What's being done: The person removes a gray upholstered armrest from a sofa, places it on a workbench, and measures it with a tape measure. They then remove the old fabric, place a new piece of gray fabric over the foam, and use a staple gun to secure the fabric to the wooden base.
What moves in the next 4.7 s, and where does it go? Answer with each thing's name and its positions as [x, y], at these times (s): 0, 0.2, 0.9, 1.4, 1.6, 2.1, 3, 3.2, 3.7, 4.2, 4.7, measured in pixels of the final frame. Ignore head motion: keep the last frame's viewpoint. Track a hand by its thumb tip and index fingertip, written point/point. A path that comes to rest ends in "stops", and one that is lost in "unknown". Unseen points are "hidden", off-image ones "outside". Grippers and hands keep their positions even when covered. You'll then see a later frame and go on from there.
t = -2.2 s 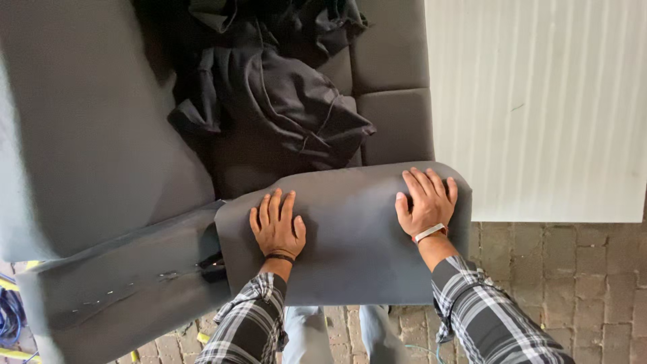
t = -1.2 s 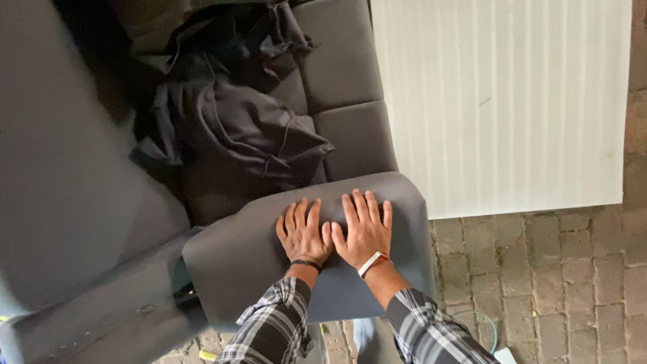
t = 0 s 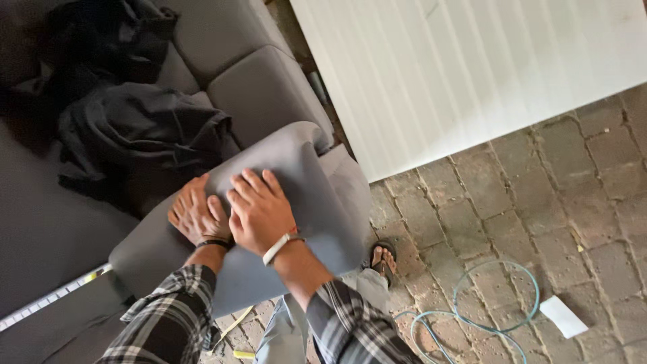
gray upholstered sofa side with armrest: [233, 227] [240, 224] [221, 220] [209, 226] [206, 222] [200, 232] [213, 248] [213, 240] [217, 240] [222, 234] [207, 233]
left hand: [214, 192]/[205, 175] [212, 190]/[203, 173] [210, 186]/[200, 170] [207, 184]/[194, 167] [208, 180]/[193, 163] [205, 189]/[188, 171] [219, 210]/[206, 191] [217, 198]/[204, 180] [221, 197]/[207, 177] [223, 195]/[212, 177] [218, 191]/[205, 170]
right hand: [235, 212]/[231, 193] [257, 247]/[248, 223] [250, 234]/[243, 218] [291, 231]/[328, 210] [284, 223]/[324, 188] [264, 163]/[296, 139] [298, 171]/[327, 163] [298, 158]/[325, 151] [296, 112]/[300, 126] [307, 115]/[313, 124] [331, 145]/[322, 134]

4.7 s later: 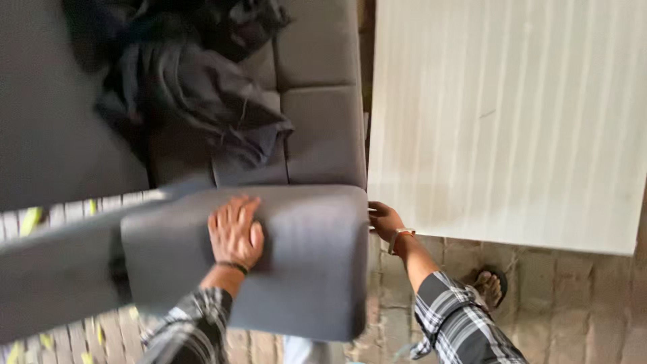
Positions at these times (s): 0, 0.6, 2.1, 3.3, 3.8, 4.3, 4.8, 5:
gray upholstered sofa side with armrest: [233, 261] [231, 247] [227, 234] [234, 215] [234, 213] stops
left hand: [259, 224]/[255, 198] [293, 206]/[257, 197] [281, 191]/[252, 182] [289, 181]/[259, 172] [292, 178]/[261, 168] [290, 176]/[260, 167] [292, 174]/[260, 164] [296, 171]/[263, 162]
right hand: [367, 216]/[361, 200] [380, 203]/[372, 197] [341, 188]/[335, 157] [381, 194]/[374, 184] [381, 188]/[374, 179] [384, 186]/[374, 179] [387, 181]/[375, 176] [387, 182]/[378, 175]

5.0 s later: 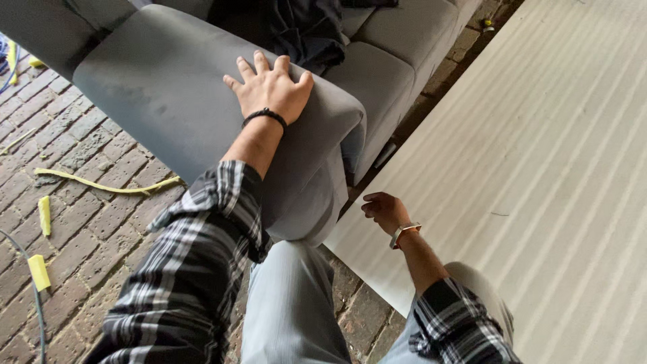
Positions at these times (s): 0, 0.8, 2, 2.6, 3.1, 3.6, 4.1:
gray upholstered sofa side with armrest: [214, 116] [185, 98] stops
left hand: [304, 75]/[284, 56] outside/[278, 359] unknown
right hand: [364, 207]/[361, 196] [498, 309]/[479, 285] unknown

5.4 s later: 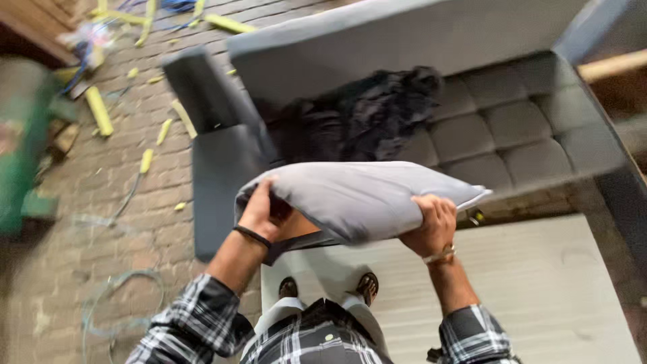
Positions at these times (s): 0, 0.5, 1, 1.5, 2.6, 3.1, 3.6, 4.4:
wooden armrest panel with loose gray fabric: [349, 204] [149, 221] [6, 239] outside outside outside outside outside
left hand: [273, 175]/[284, 179] [111, 271]/[54, 270] [28, 316]/[37, 305] [13, 251]/[30, 248] [55, 2]/[56, 2] outside outside outside
right hand: [393, 214]/[413, 199] [133, 213]/[114, 177] outside outside outside outside outside outside

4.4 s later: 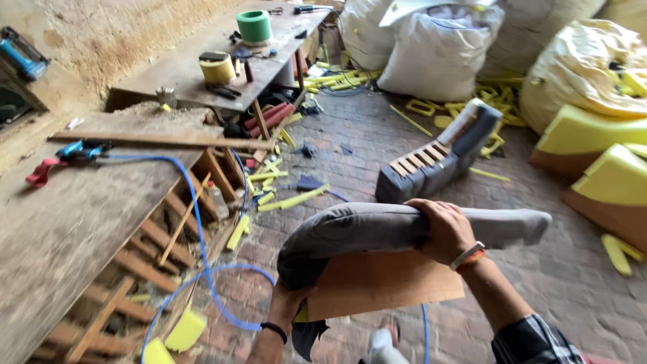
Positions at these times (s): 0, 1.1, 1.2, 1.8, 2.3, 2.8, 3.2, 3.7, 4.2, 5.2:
wooden armrest panel with loose gray fabric: [382, 258] [335, 67] [334, 61] [301, 32] [289, 38] [284, 42] stops
blue tape measure: hidden [268, 52] [268, 52] [268, 52] [268, 52] [261, 60] [283, 18] [308, 9] [317, 25] [319, 25]
left hand: [314, 291]/[302, 271] [305, 83]/[296, 87] [304, 75]/[296, 80] [294, 50]/[290, 58] [285, 62]/[280, 75] [266, 88]/[253, 87] [280, 46]/[279, 51] [296, 37]/[293, 39] [293, 49]/[291, 50] [300, 51]/[297, 48]
right hand: [414, 243]/[409, 205] [336, 24]/[326, 8] [331, 16]/[320, 1] outside [276, 13]/[265, 1] [297, 33]/[293, 31] [300, 31]/[296, 35] [310, 34]/[308, 38] [318, 47]/[317, 51] [320, 47]/[318, 51]

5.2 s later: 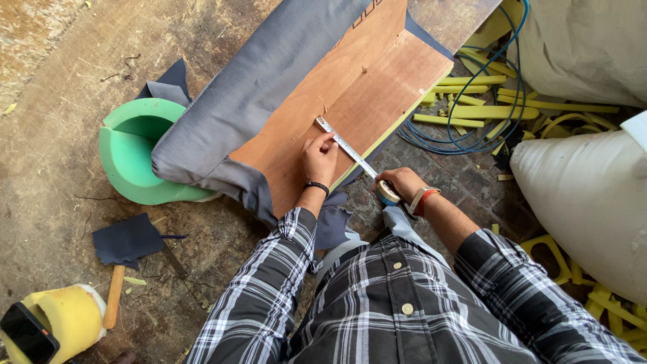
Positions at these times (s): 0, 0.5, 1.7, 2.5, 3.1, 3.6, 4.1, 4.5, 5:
wooden armrest panel with loose gray fabric: [308, 101] [308, 101] [308, 101] [316, 85] [308, 96] [310, 89] [321, 36] stops
blue tape measure: [386, 192] [397, 188] [468, 161] [530, 58] [508, 57] [503, 64] [498, 66] [491, 71] [487, 73]
left hand: [335, 146]/[332, 134] [343, 141]/[340, 130] [361, 135]/[361, 131] [432, 91]/[390, 67] [408, 123]/[373, 83] [404, 120]/[372, 84] [379, 24]/[372, 26] [377, 41]/[360, 30] [373, 43]/[360, 32]
right hand: [383, 180]/[373, 188] [391, 176]/[380, 184] [454, 143]/[441, 155] [475, 80]/[469, 94] [449, 86]/[446, 101] [445, 93]/[444, 109] [439, 99]/[439, 114] [436, 98]/[436, 113] [434, 98]/[432, 114]

